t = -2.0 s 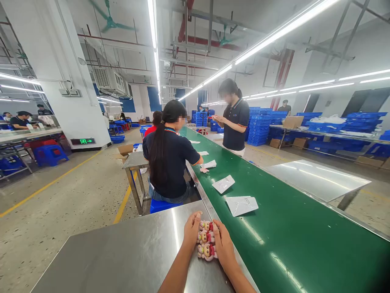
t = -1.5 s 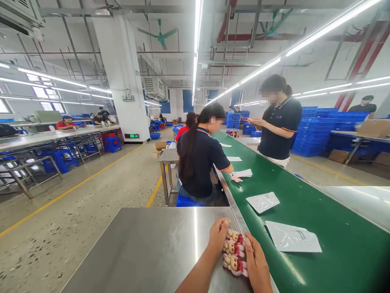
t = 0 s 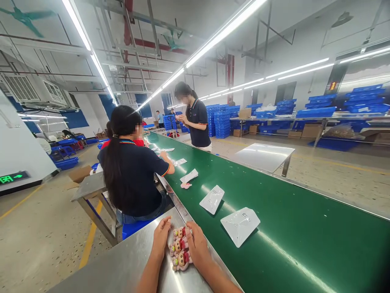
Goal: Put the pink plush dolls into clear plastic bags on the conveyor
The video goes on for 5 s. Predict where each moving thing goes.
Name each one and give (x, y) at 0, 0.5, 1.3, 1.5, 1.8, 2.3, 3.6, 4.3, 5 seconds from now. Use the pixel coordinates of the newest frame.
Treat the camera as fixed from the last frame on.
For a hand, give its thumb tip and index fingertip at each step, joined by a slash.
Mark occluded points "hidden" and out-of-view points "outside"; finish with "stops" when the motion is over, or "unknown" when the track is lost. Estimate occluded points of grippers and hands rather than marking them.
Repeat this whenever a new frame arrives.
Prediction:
pink plush doll: (186, 186) (193, 188) (172, 211) (173, 223) (174, 233) (170, 234) (169, 234) (172, 236) (173, 237)
clear plastic bag: (180, 162) (180, 162) (180, 162) (180, 162) (180, 162) (180, 162) (180, 162) (180, 162) (209, 182)
left hand: (169, 220)/(171, 216) (191, 193)/(193, 188) (171, 214)/(171, 210) (171, 224)/(173, 219) (168, 232)/(171, 227) (167, 235)/(167, 227) (167, 237)/(167, 228) (171, 237)/(173, 233) (170, 232)/(172, 223)
right hand: (189, 232)/(186, 225) (189, 231)/(186, 224) (188, 230)/(185, 223) (186, 231)/(183, 224) (186, 232)/(182, 229) (185, 232)/(181, 230) (186, 233)/(181, 232) (190, 229)/(186, 225) (205, 191)/(209, 183)

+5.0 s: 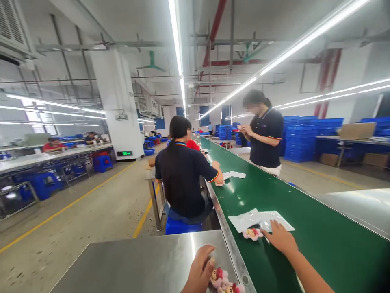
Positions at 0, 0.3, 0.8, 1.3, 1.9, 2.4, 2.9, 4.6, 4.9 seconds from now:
pink plush doll: (252, 234) (252, 234) (252, 234) (252, 234) outside outside hidden hidden hidden
clear plastic bag: (275, 221) (285, 236) outside outside outside outside outside outside outside
clear plastic bag: (238, 174) (238, 174) (238, 174) (238, 174) (238, 174) (238, 174) (238, 174) (274, 208) (347, 285)
left hand: (210, 261)/(214, 249) (212, 259)/(215, 249) outside/(263, 261) outside outside outside outside (290, 223)/(274, 212) outside/(330, 285)
right hand: (263, 229)/(270, 221) (275, 242)/(277, 250) unknown

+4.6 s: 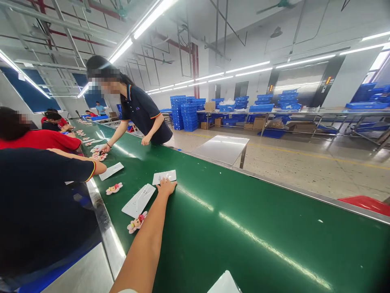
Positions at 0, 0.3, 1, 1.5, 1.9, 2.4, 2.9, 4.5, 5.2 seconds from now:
pink plush doll: (137, 221) (137, 221) (137, 221) (153, 241) (164, 254) outside hidden hidden hidden
pink plush doll: (114, 189) (114, 189) (114, 189) (114, 189) (114, 189) (114, 189) (114, 189) outside outside
clear plastic bag: (165, 177) (191, 204) (204, 273) outside outside outside outside hidden hidden
left hand: (177, 181)/(168, 178) (200, 224)/(193, 208) (191, 285)/(195, 256) (157, 280)/(167, 259) outside outside outside (105, 278)/(106, 275) (117, 224)/(118, 218)

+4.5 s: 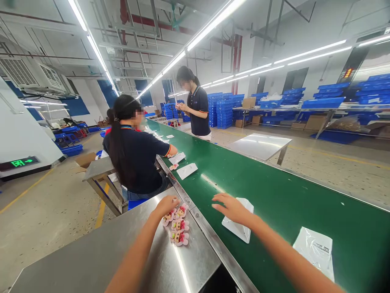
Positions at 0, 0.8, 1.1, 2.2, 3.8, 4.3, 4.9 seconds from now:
pink plush doll: (174, 208) (172, 216) (172, 216) (172, 216) hidden hidden hidden
pink plush doll: (174, 167) (174, 167) (184, 169) (178, 204) hidden hidden hidden
pink plush doll: hidden hidden (182, 157) (182, 157) (191, 169) (185, 172) (176, 200)
left hand: (178, 200)/(177, 202) (180, 181)/(179, 178) (185, 174)/(183, 172) (177, 201)/(178, 198) (191, 174)/(188, 170) (183, 179)/(182, 178) (175, 205)/(173, 206)
right hand: (216, 205)/(212, 202) (191, 214)/(187, 212) (191, 215)/(187, 211) (192, 213)/(188, 211) stops

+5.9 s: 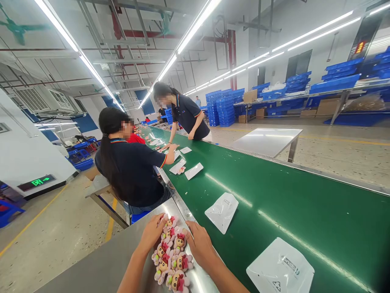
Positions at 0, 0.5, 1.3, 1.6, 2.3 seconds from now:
pink plush doll: (182, 170) (182, 170) (182, 170) (182, 170) (198, 180)
left hand: (166, 217)/(166, 215) (153, 219)/(157, 214) (154, 220)/(159, 216) (158, 204)/(160, 201) (199, 184)/(197, 182)

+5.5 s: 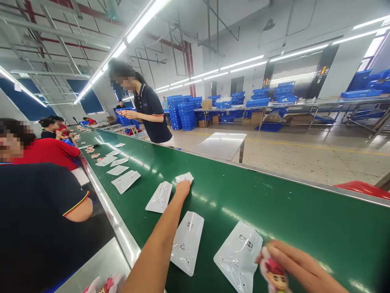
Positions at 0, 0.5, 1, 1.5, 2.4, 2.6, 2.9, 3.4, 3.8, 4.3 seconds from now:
clear plastic bag: (185, 177) (207, 257) hidden hidden hidden hidden hidden hidden outside outside
left hand: (193, 180)/(192, 182) (174, 224)/(188, 214) unknown

